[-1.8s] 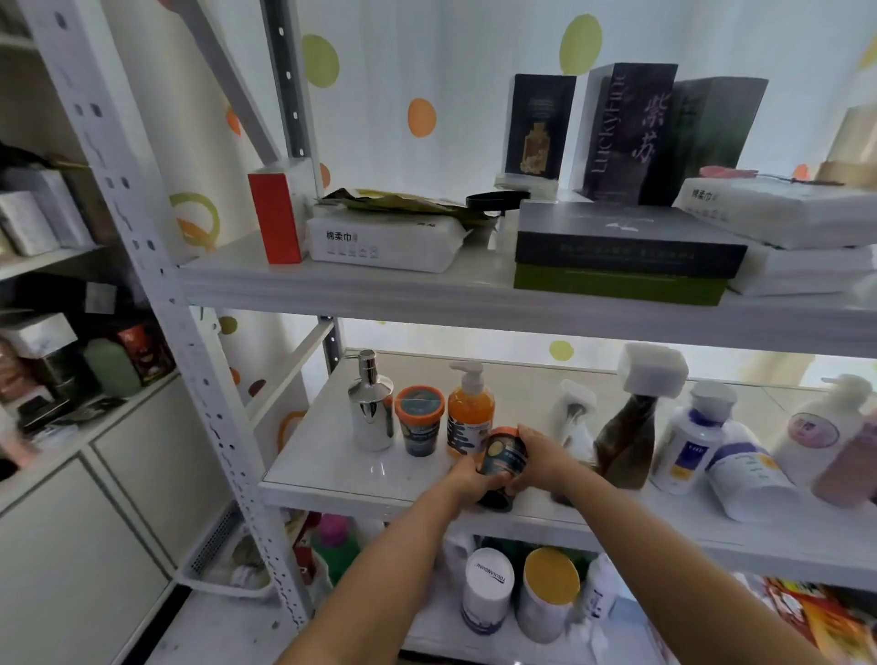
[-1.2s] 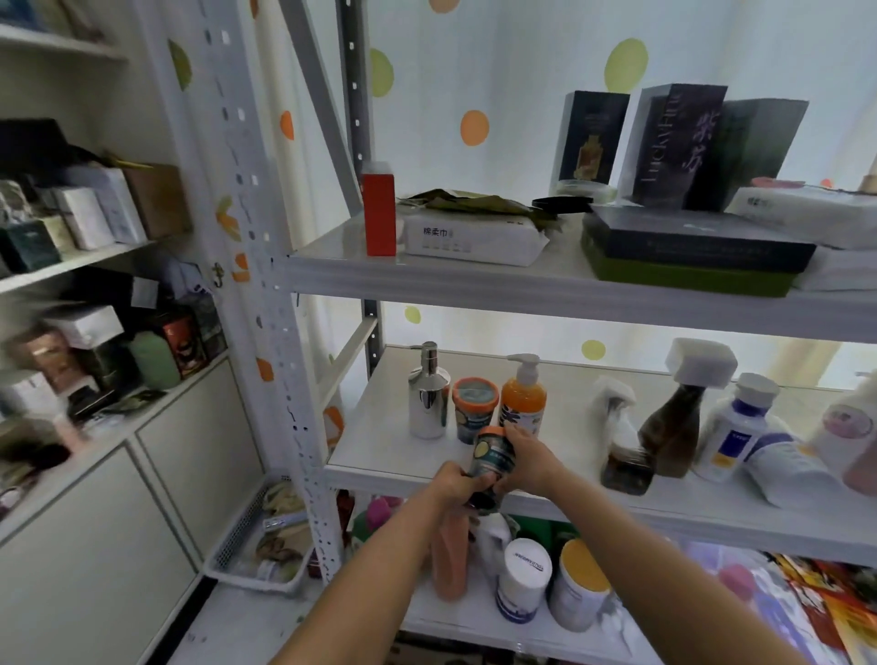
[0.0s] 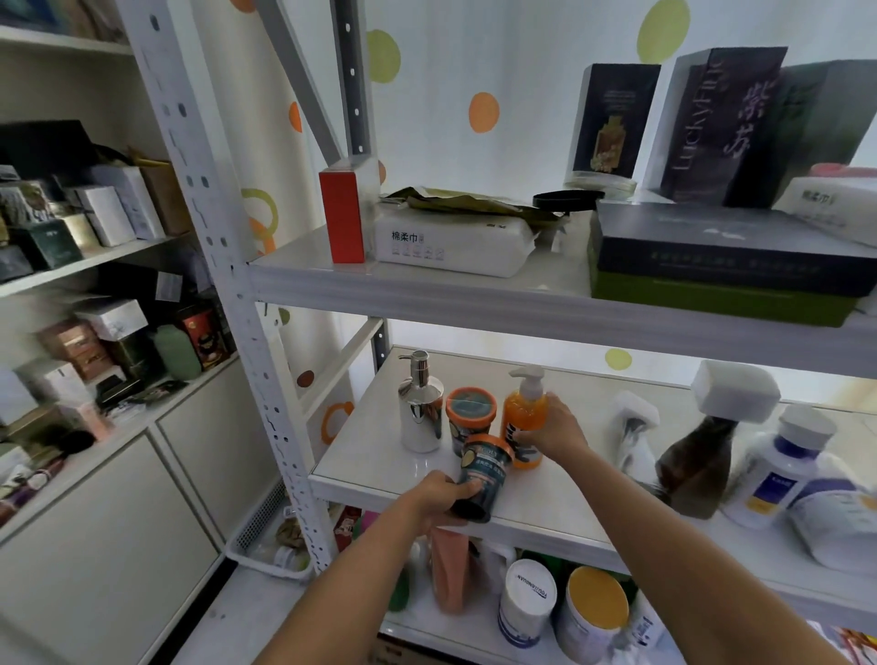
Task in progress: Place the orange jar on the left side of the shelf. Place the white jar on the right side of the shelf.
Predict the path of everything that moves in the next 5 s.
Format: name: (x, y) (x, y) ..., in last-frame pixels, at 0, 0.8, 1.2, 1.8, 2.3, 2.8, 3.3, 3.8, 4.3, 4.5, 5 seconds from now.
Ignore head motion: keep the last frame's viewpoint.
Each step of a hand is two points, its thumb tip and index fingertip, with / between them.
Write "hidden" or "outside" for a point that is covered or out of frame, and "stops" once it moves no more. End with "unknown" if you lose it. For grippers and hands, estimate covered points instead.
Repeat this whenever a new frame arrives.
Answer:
dark jar with orange lid: (481, 477) (485, 477) (506, 467) (517, 447) (509, 443) (520, 444) (520, 444) (520, 444) hidden hidden hidden
orange pump bottle: (525, 421) (533, 426) (571, 436) (571, 432) (576, 435) (576, 435) (576, 435) (576, 435) hidden hidden hidden
left hand: (480, 487)/(468, 498) (486, 488)/(474, 498) (510, 478)/(493, 485) (521, 452)/(495, 467) (508, 470)/(498, 472) (511, 501)/(490, 419) (664, 574)/(648, 456) outside outside outside outside
right hand: (509, 437)/(536, 404) (523, 425)/(551, 403) (563, 434)/(593, 413) (557, 461)/(576, 424) (504, 480)/(522, 444) (496, 518)/(531, 433) (646, 584)/(699, 478) outside outside outside outside

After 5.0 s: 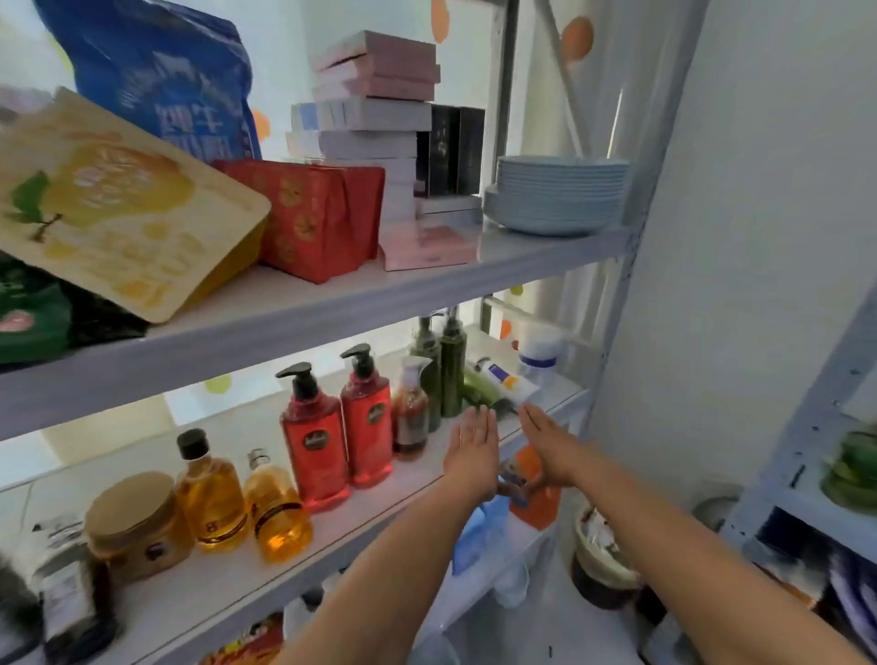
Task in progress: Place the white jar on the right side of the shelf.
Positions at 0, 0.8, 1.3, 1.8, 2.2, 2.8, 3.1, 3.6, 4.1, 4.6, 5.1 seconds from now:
white jar with blue band: (539, 352) (539, 352) (544, 351) (551, 356) (557, 357) (562, 361) (562, 361) (562, 361) (562, 361) (556, 357) (545, 348)
white pump bottle with blue label: (506, 381) (506, 381) (506, 381) (506, 381) (506, 381) (513, 385) (516, 377) (518, 368) (524, 356) (518, 362) (514, 352)
left hand: (522, 488)/(487, 405) (532, 367)/(506, 323) (548, 354)/(525, 334) (543, 365)/(523, 340) (530, 367)/(510, 346) (510, 369)/(498, 371) (528, 371)/(496, 381) (542, 367)/(517, 378) (542, 374)/(507, 363) (536, 378)/(510, 362) (519, 366)/(509, 355)
right hand: (517, 490)/(522, 396) (564, 360)/(546, 309) (545, 357)/(531, 333) (551, 362)/(528, 330) (560, 365)/(529, 331) (521, 346)/(514, 331) (513, 352)/(505, 343) (507, 329)/(502, 322) (530, 346)/(506, 307) (561, 364)/(524, 332) (542, 355)/(522, 324)

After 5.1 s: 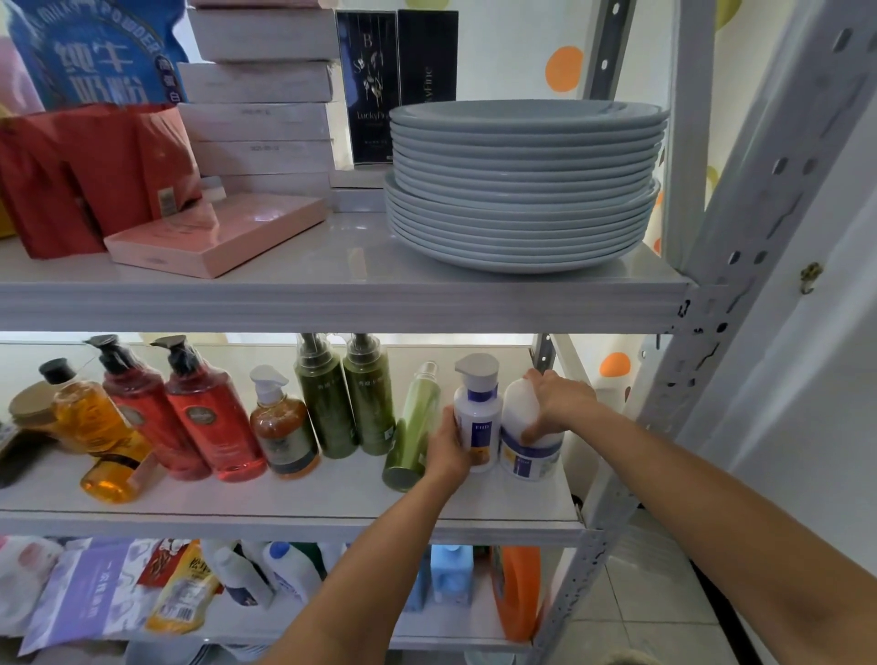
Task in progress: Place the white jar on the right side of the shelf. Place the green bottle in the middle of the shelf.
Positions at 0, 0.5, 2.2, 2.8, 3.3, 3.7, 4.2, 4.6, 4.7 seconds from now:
light green pump bottle: (412, 431) (408, 423) (410, 415) (407, 420) (422, 420) (430, 415) (427, 410) stops
left hand: (478, 437)/(468, 416) (439, 430)/(430, 405) (434, 473)/(399, 425) (436, 452)/(412, 425) (417, 456)/(398, 424) (426, 458)/(417, 426) (428, 445)/(419, 423) stops
right hand: (515, 440)/(527, 380) (507, 440)/(518, 358) (435, 349)/(439, 344) (424, 344)/(424, 343) (437, 348)/(422, 320) unknown

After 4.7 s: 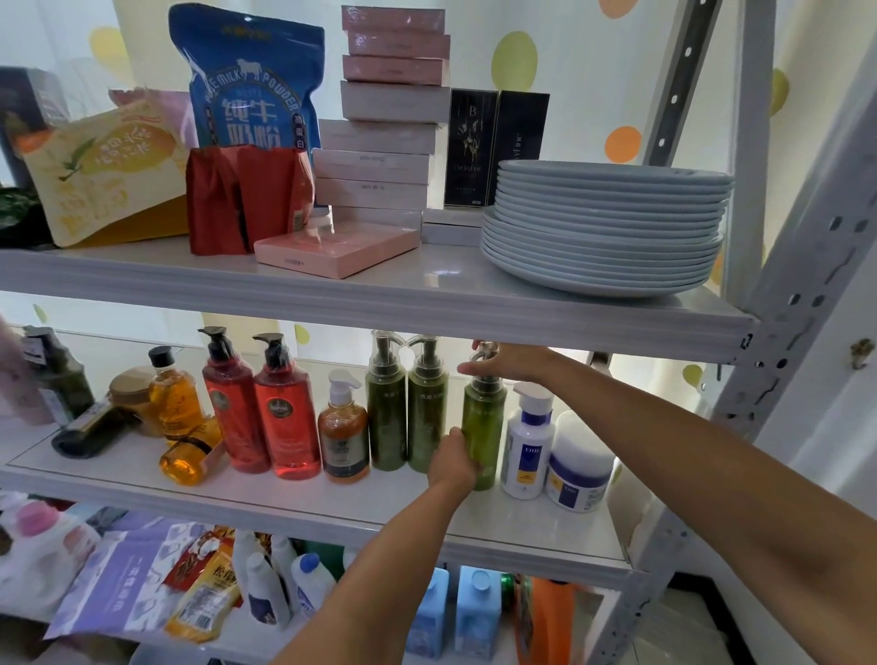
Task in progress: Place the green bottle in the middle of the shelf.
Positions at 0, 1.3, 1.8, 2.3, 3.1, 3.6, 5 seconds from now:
left hand: (478, 461)/(468, 444) (424, 446)/(411, 444) (435, 443)/(421, 442) (430, 445)/(417, 442) (401, 454)/(387, 456) (400, 455)/(391, 455) (329, 489)/(318, 477)
right hand: (460, 368)/(472, 347) (423, 352)/(429, 356) (434, 344)/(437, 350) (426, 347)/(437, 355) (392, 352)/(399, 350) (397, 337)/(399, 343) (321, 412)/(342, 344)

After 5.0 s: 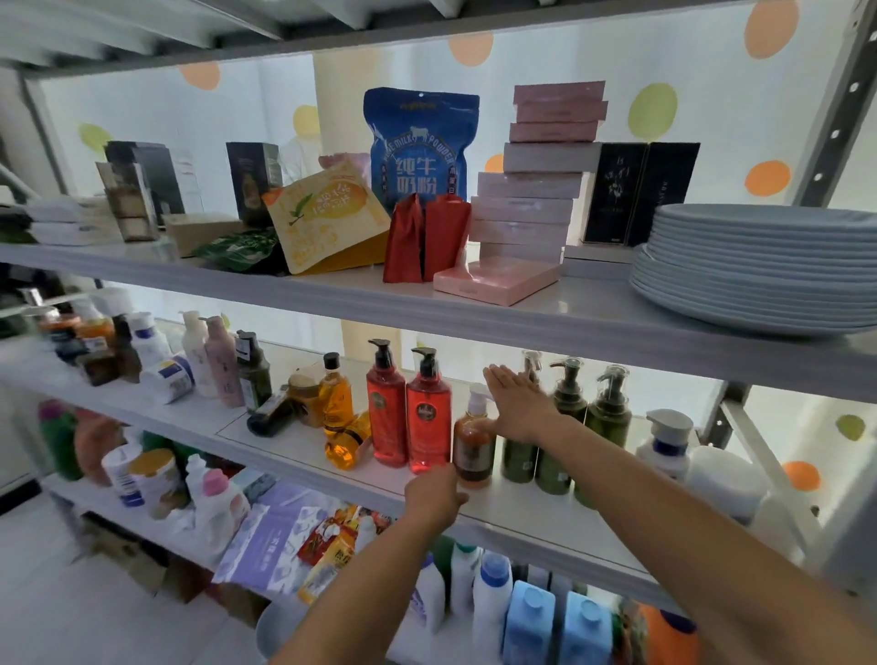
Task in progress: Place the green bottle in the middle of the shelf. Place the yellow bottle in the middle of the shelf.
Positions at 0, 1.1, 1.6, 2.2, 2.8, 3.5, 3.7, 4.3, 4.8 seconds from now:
yellow bottle with black cap: (348, 440) (348, 440) (348, 440) (348, 440) (355, 433) (355, 412) (354, 411) (356, 414) (360, 416)
left hand: (467, 488)/(456, 476) (353, 447)/(353, 431) (336, 433)/(331, 423) (334, 431)/(334, 444) (355, 434)/(350, 445) (342, 437)/(348, 436) (341, 438)/(348, 434) (344, 446)/(349, 434) (348, 440)/(348, 437)
right hand: (470, 418)/(486, 362) (416, 394)/(466, 348) (395, 432)/(449, 390) (343, 436)/(346, 449) (338, 436)/(363, 455) (339, 450)/(355, 449) (339, 449)/(357, 445) (338, 454)/(362, 450) (345, 447)/(359, 458)

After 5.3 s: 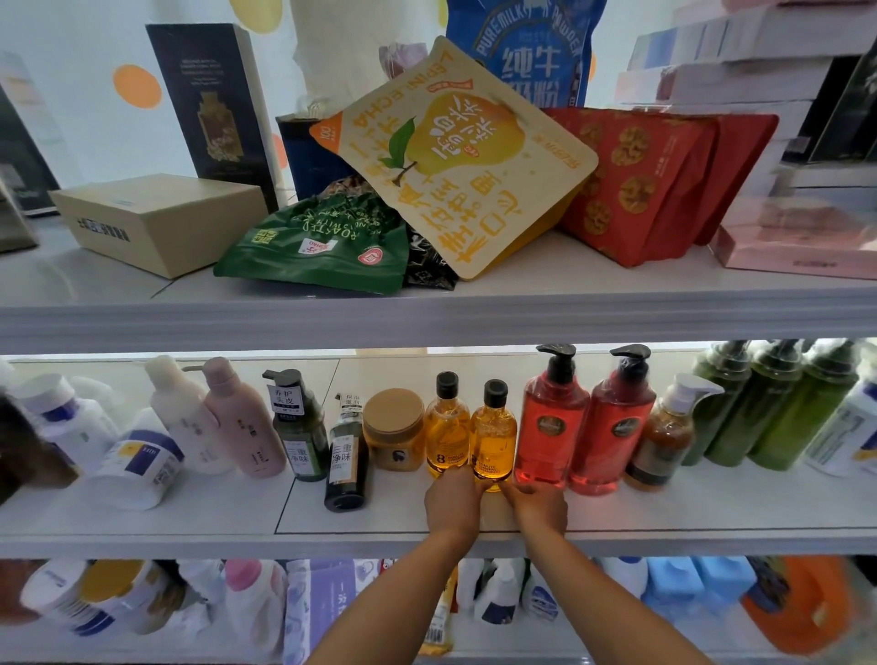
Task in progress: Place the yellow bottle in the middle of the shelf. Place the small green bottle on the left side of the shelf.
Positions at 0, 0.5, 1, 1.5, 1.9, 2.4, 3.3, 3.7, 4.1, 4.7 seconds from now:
small dark green bottle with white label: (345, 461) (345, 461) (345, 461) (345, 461) (343, 459) (345, 457) (339, 447) (341, 435) (345, 434) (351, 433)
left hand: (488, 471)/(474, 484) (467, 475)/(454, 486) (438, 469)/(440, 471) (381, 471)/(379, 479) (333, 475)/(323, 491) (344, 486)/(341, 489) (328, 481)/(329, 481) (336, 480)/(339, 469) (336, 478)/(336, 464) (332, 473)/(336, 463)
right hand: (500, 477)/(504, 489) (508, 478)/(507, 494) (482, 468)/(484, 497) (425, 492)/(427, 517) (352, 492)/(353, 504) (340, 484)/(356, 491) (333, 485)/(351, 486) (341, 484)/(351, 470) (342, 484)/(358, 464) (355, 480)/(360, 465)

